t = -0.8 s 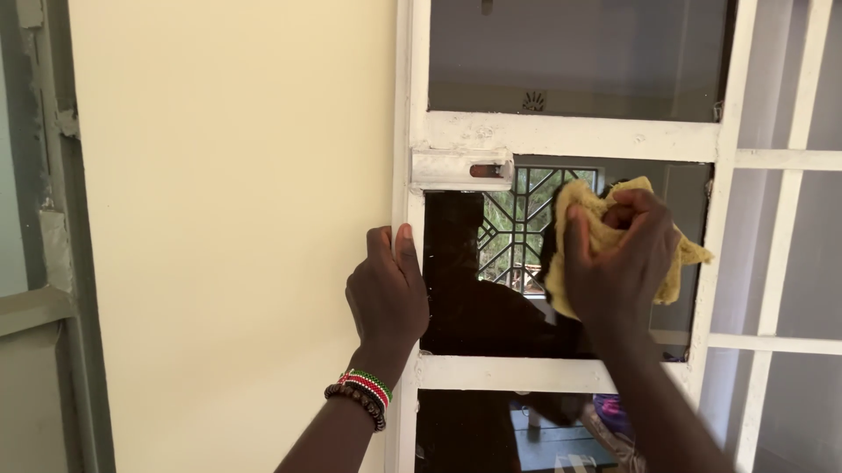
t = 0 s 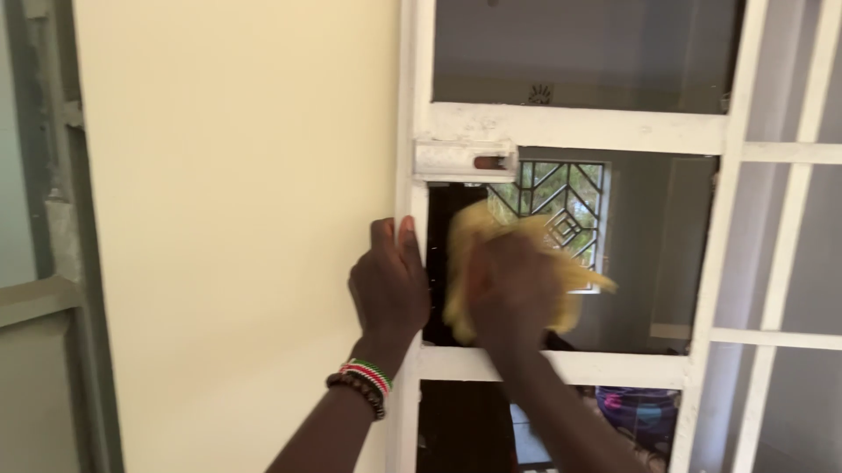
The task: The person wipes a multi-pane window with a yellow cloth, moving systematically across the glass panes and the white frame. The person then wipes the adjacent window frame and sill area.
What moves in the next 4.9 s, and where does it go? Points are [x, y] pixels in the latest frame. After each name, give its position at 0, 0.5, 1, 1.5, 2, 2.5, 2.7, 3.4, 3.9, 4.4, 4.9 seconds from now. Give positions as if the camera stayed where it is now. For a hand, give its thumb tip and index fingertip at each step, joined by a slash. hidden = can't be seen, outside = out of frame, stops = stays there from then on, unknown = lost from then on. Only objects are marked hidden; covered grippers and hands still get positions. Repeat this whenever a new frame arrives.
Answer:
yellow cloth: [516, 273] [537, 249] [491, 268] [576, 276] [524, 298] [519, 293] [663, 235] [617, 234] [623, 281] [602, 266] [590, 311]
white-framed window sash with tinted panes: [568, 250] [567, 257] [566, 251] [563, 248] [547, 245] [543, 243] [558, 252] [558, 242] [565, 247] [567, 249] [573, 251]
left hand: [410, 222]/[402, 236] [411, 223]/[403, 237] [416, 220]/[406, 234] [409, 220]/[402, 233] [398, 215]/[393, 231] [394, 212]/[388, 228] [404, 218]/[396, 232] [409, 219]/[402, 229] [413, 218]/[403, 226] [414, 221]/[404, 228] [419, 224]/[413, 234]
right hand: [485, 246]/[487, 251] [481, 244]/[487, 248] [447, 254]/[445, 249] [533, 267]/[537, 267] [494, 303]/[492, 289] [483, 293]/[484, 285] [614, 202]/[626, 211] [585, 200]/[597, 201] [593, 243]/[603, 244] [558, 233]/[566, 245] [539, 306]/[551, 327]

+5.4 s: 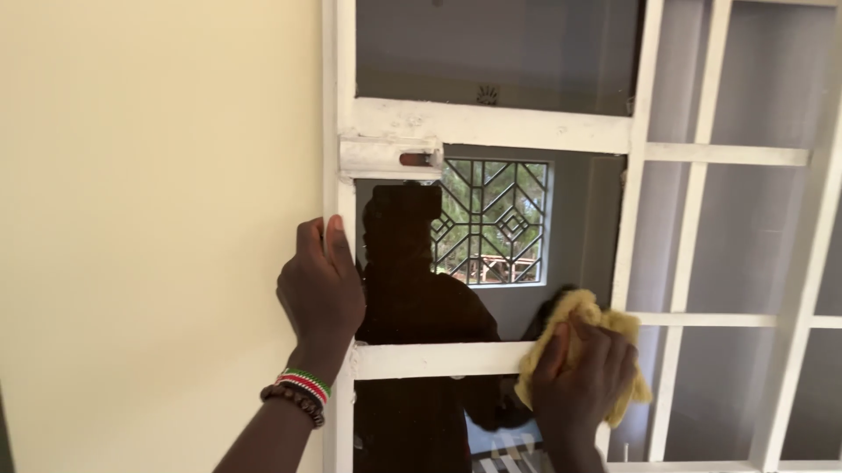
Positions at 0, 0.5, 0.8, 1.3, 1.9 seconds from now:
yellow cloth: [584, 355] [547, 381] [428, 367] [409, 352] outside
white-framed window sash with tinted panes: [487, 244] [493, 239] [499, 242] [487, 240] [468, 395]
left hand: [333, 221]/[330, 233] [341, 221]/[339, 234] [344, 222]/[338, 231] [333, 219]/[339, 235] [260, 378]/[279, 417]
right hand: [555, 332]/[565, 340] [524, 359]/[537, 357] [380, 362]/[379, 343] [361, 340]/[368, 327] outside

